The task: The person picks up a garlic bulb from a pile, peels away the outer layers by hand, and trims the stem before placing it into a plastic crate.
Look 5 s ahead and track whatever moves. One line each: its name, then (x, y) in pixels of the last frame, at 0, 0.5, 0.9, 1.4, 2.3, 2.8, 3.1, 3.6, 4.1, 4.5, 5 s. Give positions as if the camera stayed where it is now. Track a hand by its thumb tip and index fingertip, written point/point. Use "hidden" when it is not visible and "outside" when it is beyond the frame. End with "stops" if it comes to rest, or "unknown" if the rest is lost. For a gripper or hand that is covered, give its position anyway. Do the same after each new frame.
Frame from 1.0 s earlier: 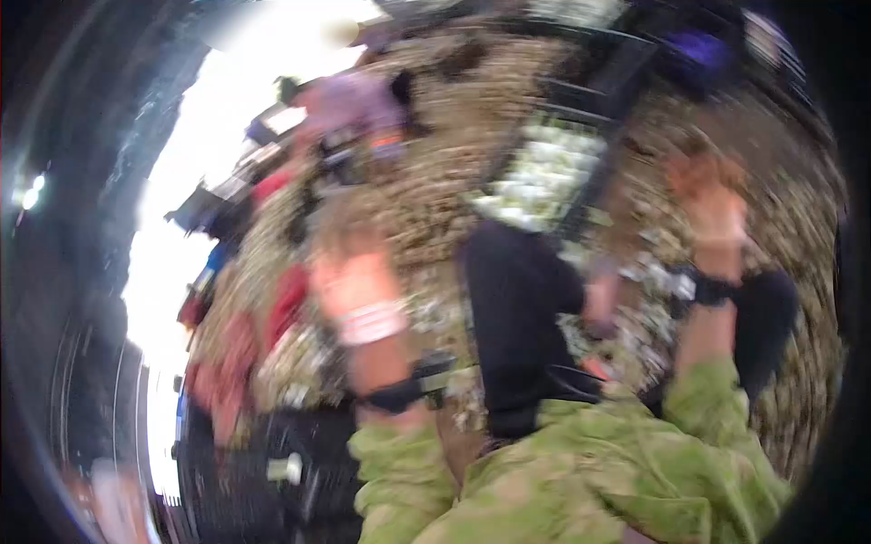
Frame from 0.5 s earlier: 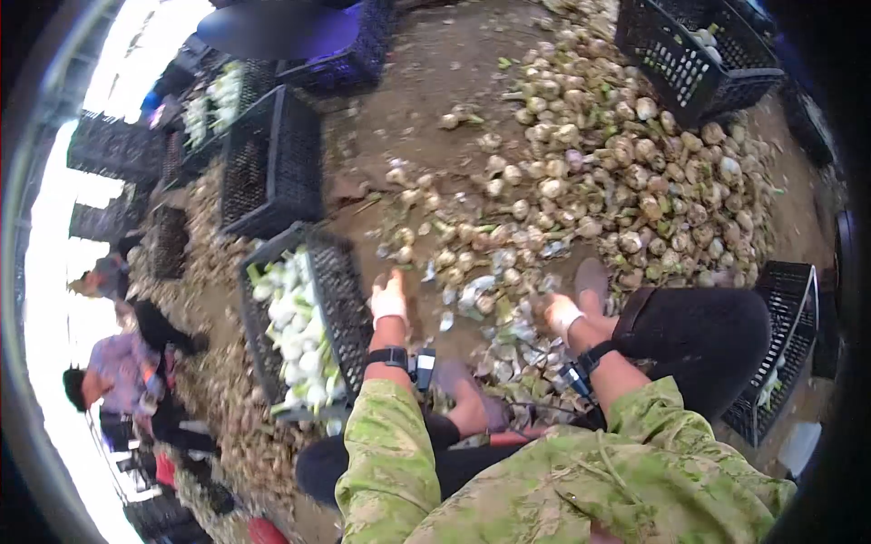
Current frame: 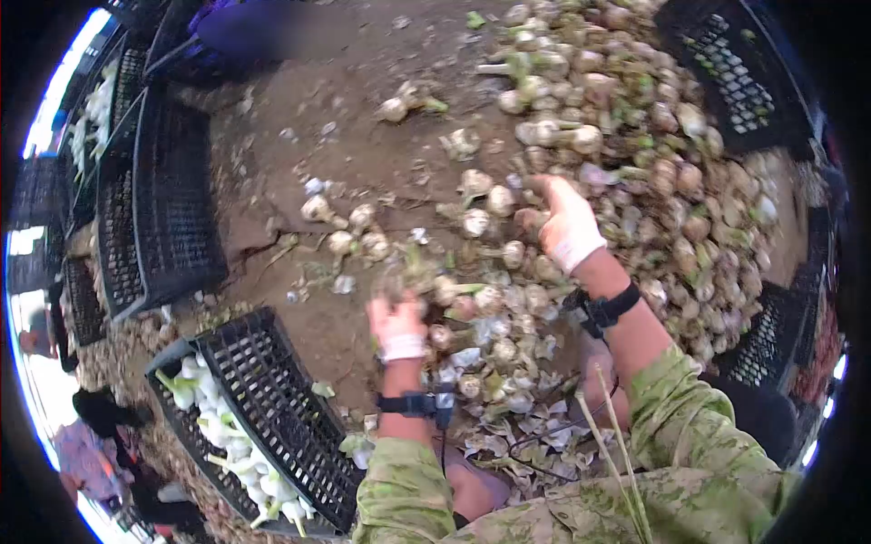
garlic bulb with green stem: (533, 88) (533, 88) (533, 88) (534, 86) (514, 494) (538, 529) outside outside outside outside outside
small unpeeled garlic bulb: (316, 208) (319, 207) (394, 216) (394, 216) (394, 216) hidden hidden hidden hidden hidden hidden
left hand: (402, 292)/(381, 281) (342, 210)/(311, 198) (419, 252)/(393, 231) (386, 288)/(351, 274) outside outside outside outside outside outside outside
right hand: (535, 211)/(534, 183) (493, 203)/(481, 190) (554, 167)/(557, 148) (545, 85)/(557, 72) outside/(560, 521) outside outside outside outside outside outside

